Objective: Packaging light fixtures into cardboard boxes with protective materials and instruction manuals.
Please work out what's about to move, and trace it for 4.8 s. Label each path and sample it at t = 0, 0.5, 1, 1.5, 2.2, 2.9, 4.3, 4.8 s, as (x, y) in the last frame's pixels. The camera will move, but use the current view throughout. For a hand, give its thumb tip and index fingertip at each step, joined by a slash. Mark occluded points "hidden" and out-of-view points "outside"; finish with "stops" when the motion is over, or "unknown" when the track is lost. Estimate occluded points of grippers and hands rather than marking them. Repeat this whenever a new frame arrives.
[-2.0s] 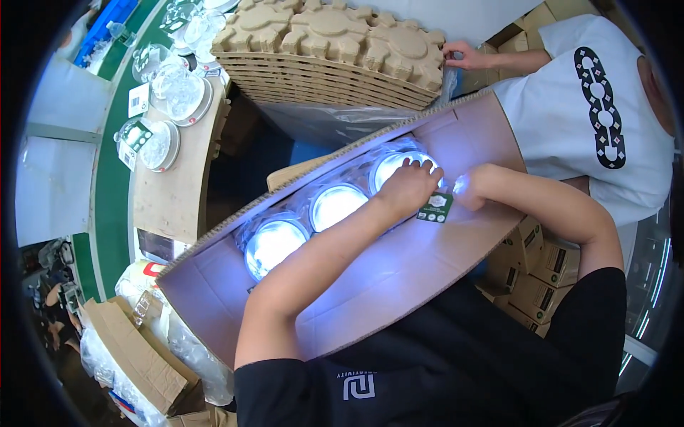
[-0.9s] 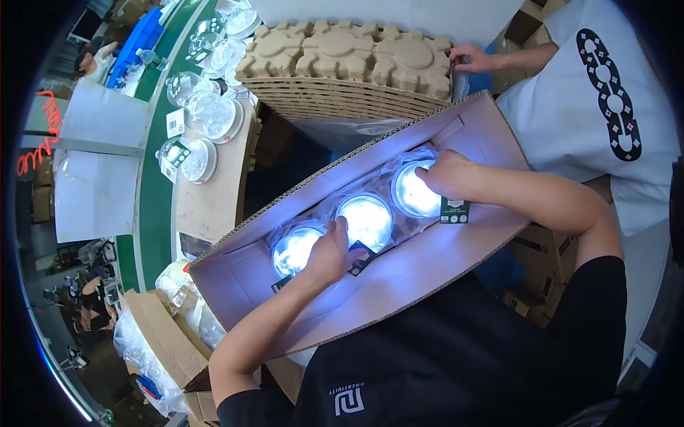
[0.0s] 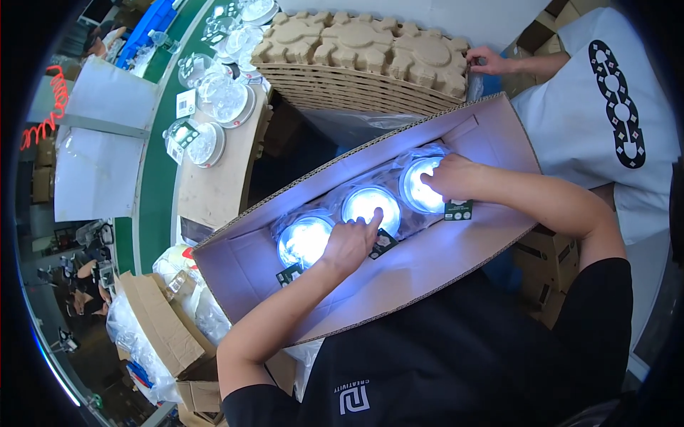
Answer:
long open cardboard box: (372, 219) (372, 219) (362, 229) (360, 225) (363, 207) (362, 219) (359, 214) (357, 211)
left hand: (374, 237)/(374, 207) (346, 268)/(344, 235) (232, 296)/(206, 275) (221, 302)/(210, 284) (350, 347)/(340, 352) (238, 360)/(231, 370) (157, 399)/(152, 399) (139, 336)/(142, 341)
right hand: (446, 197)/(434, 180) (468, 187)/(457, 156) (507, 134)/(503, 102) (506, 116)/(503, 87) (496, 102)/(489, 67) (484, 134)/(464, 108) (472, 144)/(451, 125) (465, 144)/(441, 124)

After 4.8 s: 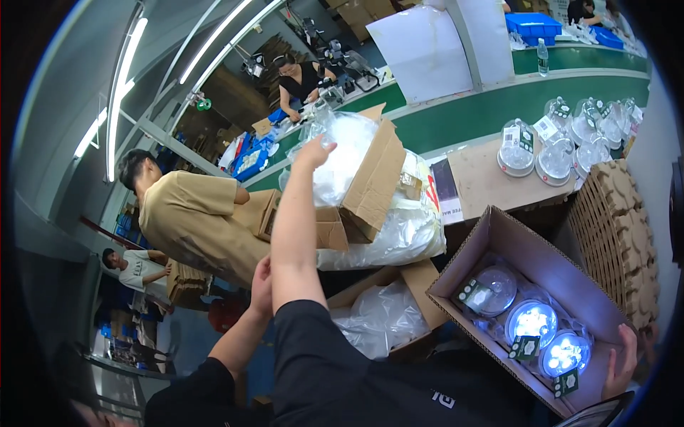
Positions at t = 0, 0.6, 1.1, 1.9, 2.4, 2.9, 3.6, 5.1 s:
long open cardboard box: (531, 312) (535, 317) (540, 326) stops
clear plastic bag: (318, 133) (329, 76) (559, 187) (620, 348) (583, 294) (546, 327) (551, 343) (529, 325)
left hand: (332, 147)/(324, 150) (346, 80)/(347, 83) (565, 321)/(593, 308) (577, 299)/(591, 296) (453, 205)/(461, 176) (504, 238)/(527, 219) (458, 290)/(493, 260) (454, 268)/(488, 246)
right hand: (617, 352)/(623, 330) (601, 347)/(618, 313) (615, 269)/(627, 228) unknown

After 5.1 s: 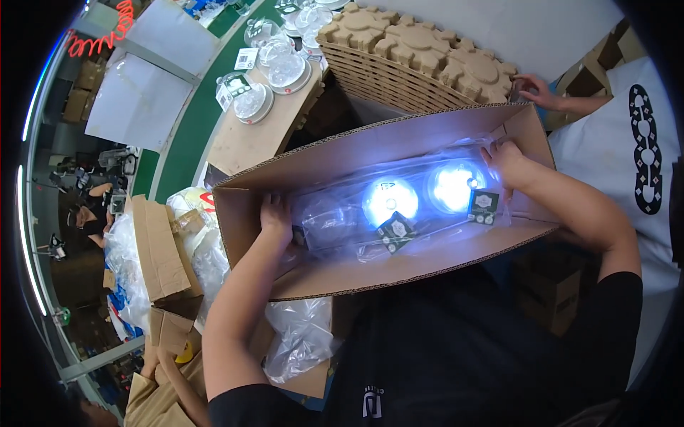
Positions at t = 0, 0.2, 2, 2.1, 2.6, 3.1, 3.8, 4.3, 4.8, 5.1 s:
clear plastic bag: (390, 205) (389, 208) (382, 211) (381, 209) (380, 212) (380, 218) (375, 215) (375, 215) (375, 215) (382, 211)
left hand: (285, 237)/(289, 192) (297, 242)/(294, 185) (282, 266)/(287, 267) (279, 265)/(284, 266) (292, 274)/(292, 272) (295, 256)/(296, 240) (259, 234)/(265, 219) (246, 226)/(249, 209) (248, 229)/(249, 214) (295, 232)/(299, 217)
right hand: (513, 204)/(484, 149) (456, 203)/(440, 155) (537, 134)/(534, 141) (520, 148)/(516, 155) (515, 222)/(512, 220) (367, 317)/(364, 290) (406, 316)/(392, 282) (428, 303)/(419, 277) (425, 286)/(418, 263) (446, 286)/(442, 262)

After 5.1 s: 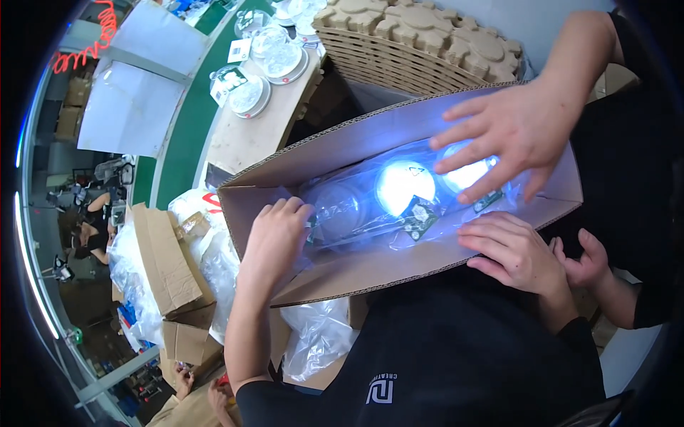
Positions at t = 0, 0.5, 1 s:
left hand: (306, 229)/(309, 212) (316, 218)/(318, 220) (315, 225)/(312, 219)
right hand: (471, 270)/(465, 246) (462, 274)/(461, 250) (457, 267)/(462, 244)

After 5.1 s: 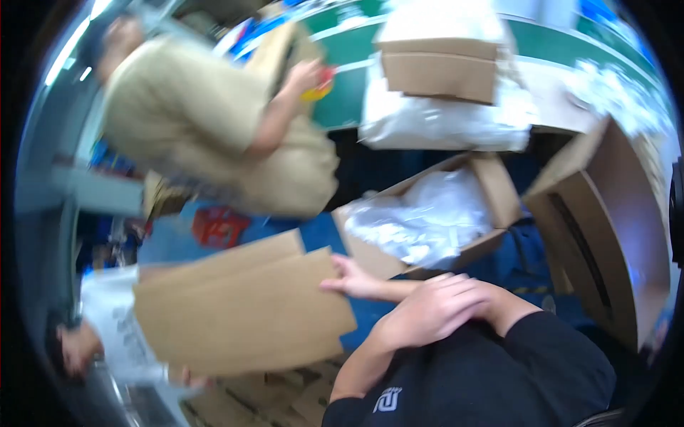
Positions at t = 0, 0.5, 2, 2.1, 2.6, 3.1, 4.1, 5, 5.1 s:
flat cardboard insert with flaps: (246, 315) (603, 278) (583, 284) (577, 287) (551, 286) (535, 376) (585, 308) (662, 241) (662, 241)
left hand: (471, 310)/(484, 299) (424, 263)/(447, 262) (509, 143)/(508, 130) (498, 157)/(499, 138) (452, 206)/(472, 176) (476, 243)/(482, 234) (461, 139)/(474, 121) (534, 236)/(540, 233) (533, 235)/(540, 233)
right hand: (319, 288)/(318, 267) (615, 285)/(636, 243) (563, 386)/(573, 382) (561, 385)/(571, 381) (557, 382)/(565, 383) outside (566, 404)/(577, 386) (580, 361)/(582, 347) (582, 362)/(585, 349)

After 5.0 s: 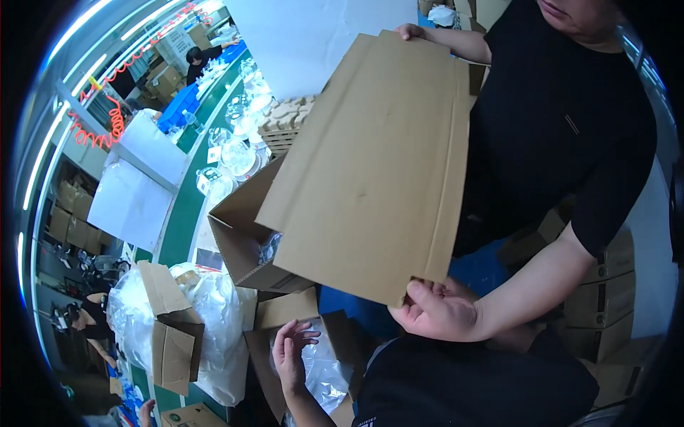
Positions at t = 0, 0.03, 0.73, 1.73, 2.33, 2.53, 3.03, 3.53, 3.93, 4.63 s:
left hand: (287, 337)/(296, 319) (288, 336)/(296, 319) (265, 299)/(263, 284) (265, 248)/(262, 234) (254, 257)/(255, 246) (256, 253)/(257, 241) (220, 260)/(223, 248) (235, 251)/(233, 237) (238, 250)/(233, 237) (242, 251)/(236, 238)
right hand: (421, 270)/(399, 278) (423, 268)/(402, 275) (416, 274)/(406, 269) (388, 247)/(363, 250) (363, 251)/(340, 254) (316, 260)/(285, 258) (397, 283)/(394, 274) stops

